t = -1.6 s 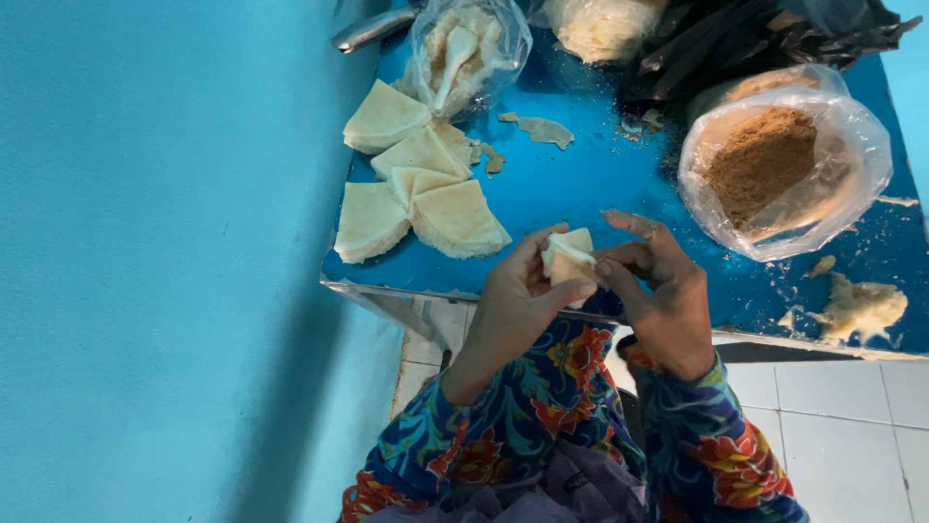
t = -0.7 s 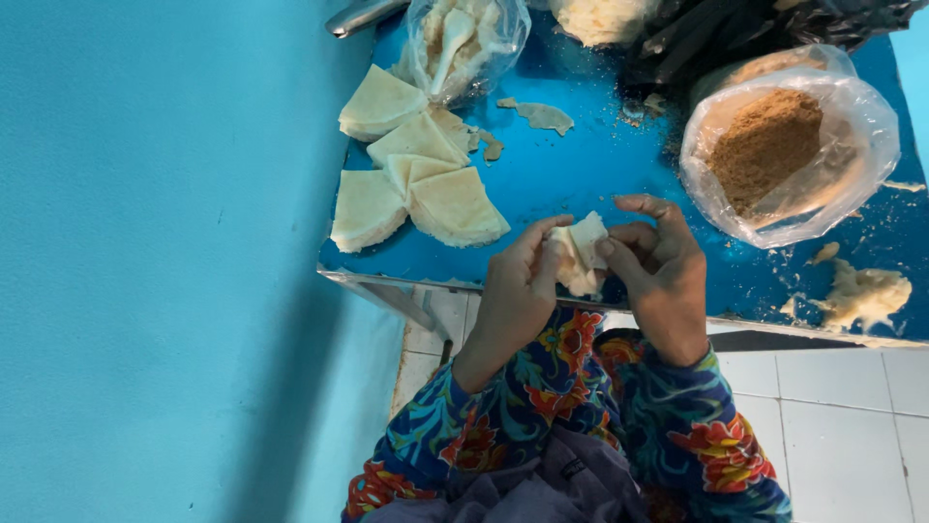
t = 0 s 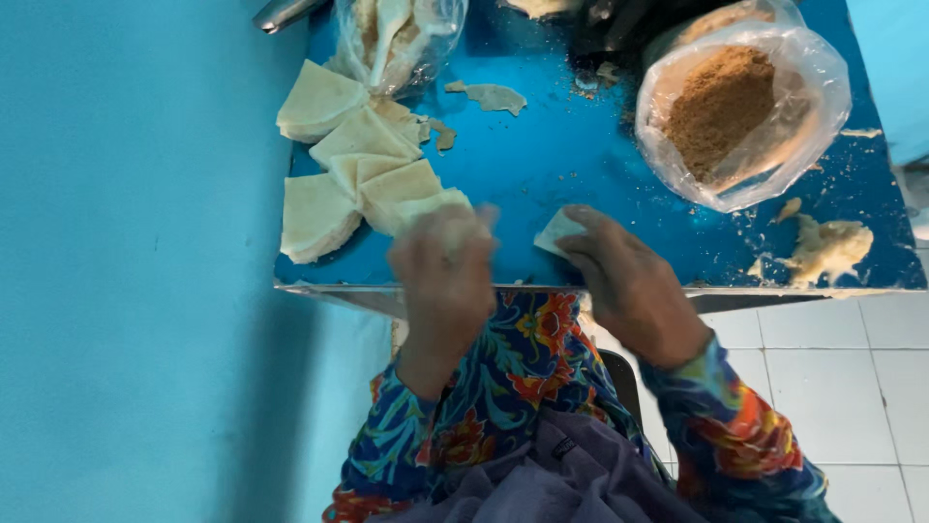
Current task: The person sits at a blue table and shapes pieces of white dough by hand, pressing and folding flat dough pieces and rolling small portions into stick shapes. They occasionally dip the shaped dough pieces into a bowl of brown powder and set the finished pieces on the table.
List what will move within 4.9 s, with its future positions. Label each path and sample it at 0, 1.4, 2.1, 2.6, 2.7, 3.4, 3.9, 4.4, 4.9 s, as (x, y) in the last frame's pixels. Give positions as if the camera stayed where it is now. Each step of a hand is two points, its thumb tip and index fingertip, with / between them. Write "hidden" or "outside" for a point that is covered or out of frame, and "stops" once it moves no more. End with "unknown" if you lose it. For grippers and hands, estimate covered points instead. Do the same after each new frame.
left hand: (484, 237)/(492, 218) (550, 282)/(554, 252) (547, 282)/(548, 252) (545, 282)/(541, 255) (546, 281)/(543, 254) (539, 280)/(535, 255) (536, 273)/(532, 252) (531, 255)/(512, 238) (533, 245)/(521, 241)
right hand: (582, 252)/(576, 211) (706, 266)/(647, 243) (620, 215)/(564, 190) (631, 225)/(570, 220) (594, 236)/(552, 216) (735, 112)/(712, 78) (687, 117)/(706, 77) (687, 119)/(698, 83) (597, 259)/(563, 214)

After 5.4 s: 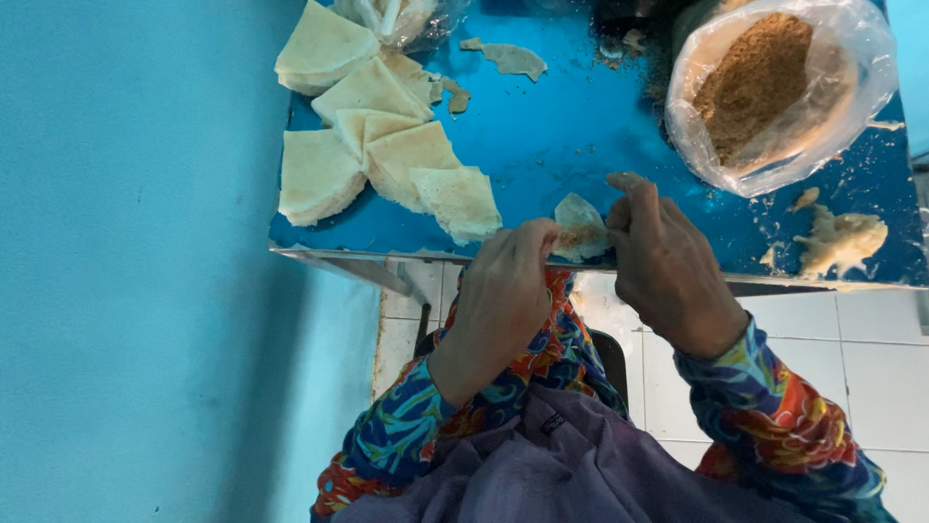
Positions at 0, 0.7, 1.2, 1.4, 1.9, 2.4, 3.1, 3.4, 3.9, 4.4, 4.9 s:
thin white dough wrapper: (579, 230) (575, 220) (576, 213) (576, 208) (580, 223) (581, 207) (579, 218) (578, 222) (574, 215) (570, 207) hidden
left hand: (549, 250)/(552, 230) (562, 262)/(570, 236) (553, 234)/(569, 216) (568, 245)/(579, 220) (572, 223)/(569, 218) (559, 239)/(568, 222) (553, 249)/(561, 229) (547, 258)/(550, 232) (566, 251)/(542, 235) (456, 236)/(465, 203) (466, 205)/(464, 207)
right hand: (618, 232)/(618, 184) (594, 238)/(595, 178) (593, 235)/(580, 147) (592, 227)/(575, 137) (596, 224)/(579, 143) (600, 232)/(601, 174) (604, 228)/(591, 175) (608, 245)/(601, 210) (605, 258)/(594, 204) (588, 215)/(583, 153) (589, 188)/(606, 107)

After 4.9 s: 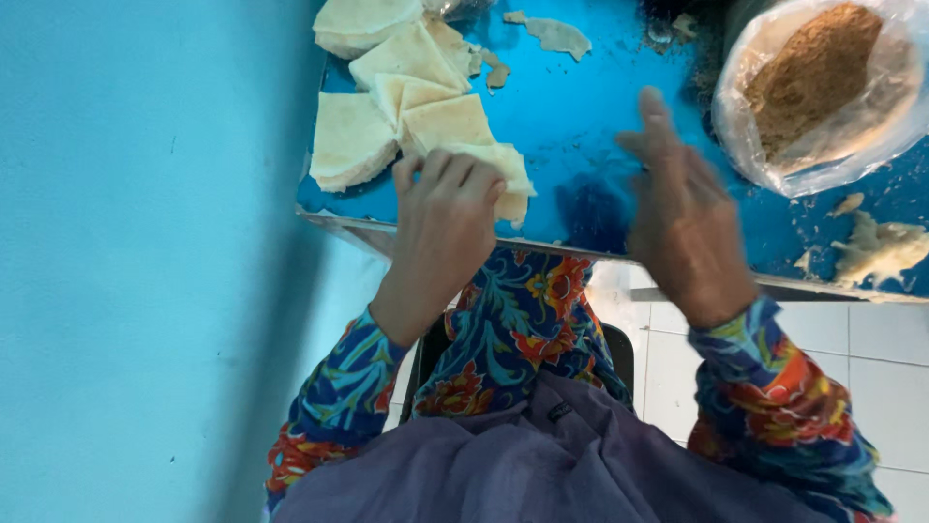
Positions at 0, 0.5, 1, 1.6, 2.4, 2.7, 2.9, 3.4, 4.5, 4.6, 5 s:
thin white dough wrapper: (508, 171) (573, 176) (593, 190) (592, 175) (614, 219) stops
thin white dough wrapper: hidden hidden hidden (538, 177) (481, 151) stops
left hand: (498, 185)/(496, 187) (549, 191)/(548, 175) (589, 191)/(578, 160) (536, 176)/(531, 154) (582, 264)/(605, 222) (581, 264)/(599, 229) (577, 256)/(600, 224) (569, 253)/(599, 225) (579, 262)/(592, 230) (580, 259)/(590, 230) (578, 256)/(585, 234)
right hand: (621, 179)/(653, 97) (608, 192)/(614, 102) (620, 185)/(625, 90) (634, 177)/(659, 81) (894, 297)/(859, 244) (869, 316)/(842, 270) (859, 297)/(823, 262) (682, 226)/(622, 186) (669, 218)/(620, 189) (644, 226)/(610, 189) (682, 250)/(632, 225)

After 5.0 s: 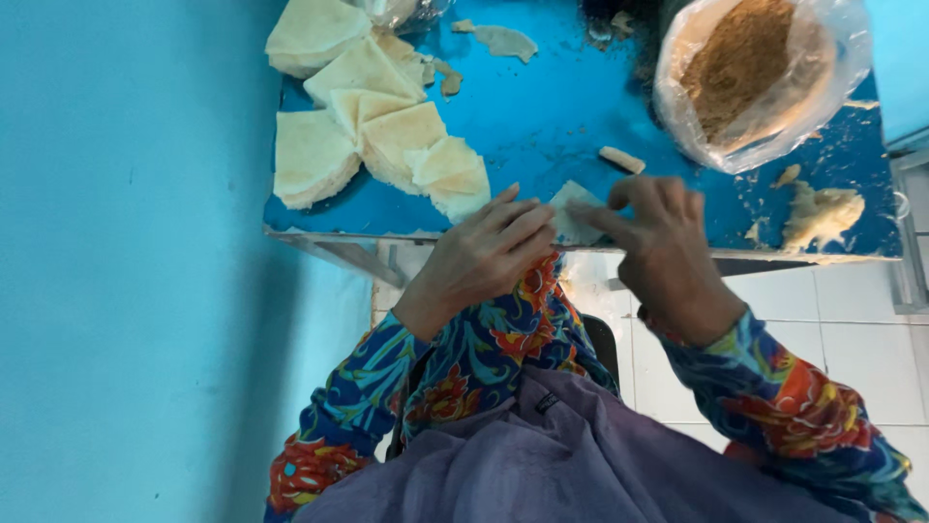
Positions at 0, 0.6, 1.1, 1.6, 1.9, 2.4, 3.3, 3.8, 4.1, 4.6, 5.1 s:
torn dough wrapper scrap: (505, 42) (505, 42) (523, 57) (566, 214) (551, 222) (560, 227) (563, 229) (574, 223) (574, 223) (574, 223) hidden
left hand: (547, 251)/(551, 230) (553, 249)/(553, 227) (542, 246)/(550, 222) (553, 255)/(548, 198) (537, 244)/(540, 216) (532, 246)/(547, 226) (537, 250)/(533, 223) (537, 248)/(540, 227) (542, 242)/(540, 231) (549, 234)/(542, 212) (546, 226)/(531, 217)
right hand: (641, 236)/(593, 217) (559, 68)/(553, 27) (539, 44)/outside (591, 204)/(619, 155) (563, 242)/(564, 197) (587, 232)/(597, 181) (592, 221)/(602, 167) (715, 128)/(738, 93) (766, 69)/(786, 20) (754, 57)/outside (571, 210)/(578, 167)

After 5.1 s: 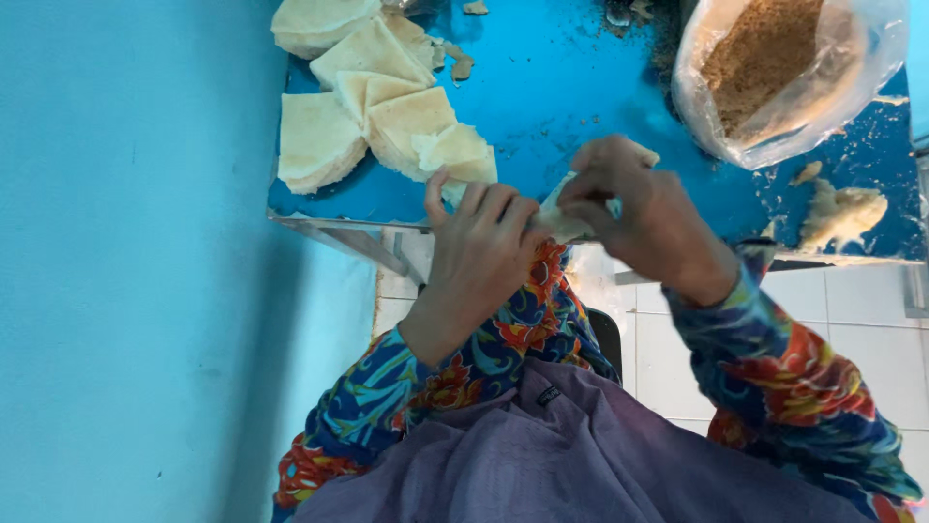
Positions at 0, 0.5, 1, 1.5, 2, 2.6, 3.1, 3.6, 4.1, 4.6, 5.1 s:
thin white dough wrapper: (566, 211) (577, 207) (585, 207) (584, 206) (586, 202) (582, 191) (584, 198) (590, 189) (594, 193) (592, 201) (592, 202)
left hand: (546, 224)/(531, 216) (549, 213)/(533, 214) (546, 234)/(556, 205) (556, 245)/(576, 219) (565, 220)/(570, 214) (562, 213)/(574, 199) (562, 198)/(565, 209) (568, 207)/(568, 210) (587, 193)/(573, 182) (568, 207)/(571, 201) (556, 218)/(556, 213)
right hand: (571, 209)/(579, 167) (608, 204)/(610, 156) (630, 200)/(622, 149) (622, 207)/(629, 145) (605, 242)/(602, 167) (598, 197)/(589, 120) (599, 205)/(594, 129) (603, 213)/(606, 168) (613, 196)/(618, 127) (613, 205)/(618, 152) (612, 213)/(613, 156)

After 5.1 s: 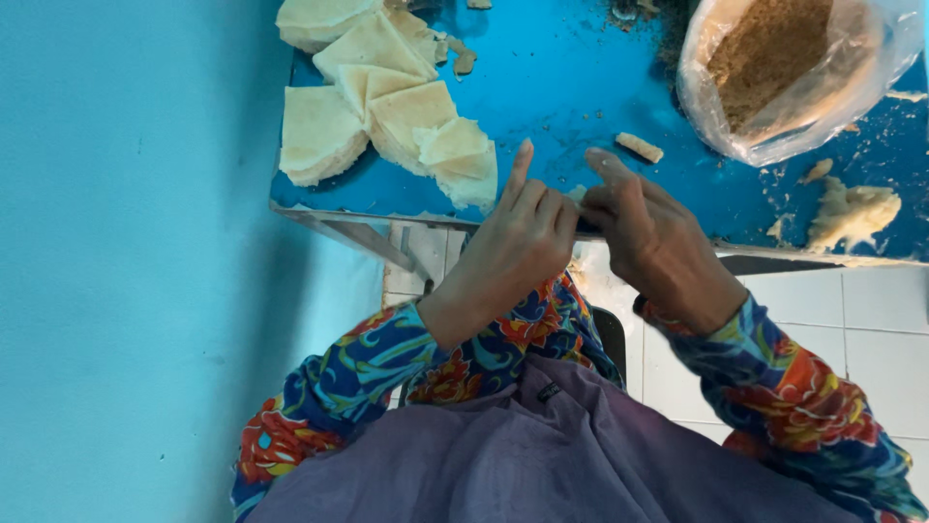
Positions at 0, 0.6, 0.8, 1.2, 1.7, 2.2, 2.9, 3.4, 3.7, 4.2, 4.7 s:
thin white dough wrapper: (578, 199) (579, 197) (581, 194) (577, 189) (568, 207) hidden hidden (638, 157) stops
thin white dough wrapper: (453, 144) (453, 144) (453, 144) (453, 144) (463, 139) (465, 140) (530, 148) (592, 209) (599, 200) (590, 196) (590, 196)
left hand: (544, 215)/(544, 210) (540, 224)/(531, 238) (551, 212)/(532, 226) (544, 182)/(518, 109) (445, 153)/(447, 146) (454, 128)/(449, 128) (520, 165)/(518, 133) (598, 212)/(585, 182) (591, 194)/(584, 162) (559, 244)/(580, 224) (545, 241)/(574, 219)
right hand: (598, 210)/(596, 153) (611, 226)/(598, 180) (611, 223)/(595, 169) (636, 214)/(621, 125) (600, 208)/(585, 145) (606, 164)/(628, 83) (556, 146)/(601, 46) (628, 195)/(669, 106) (656, 196)/(699, 121) (863, 278)/(819, 232) (832, 286)/(792, 238)

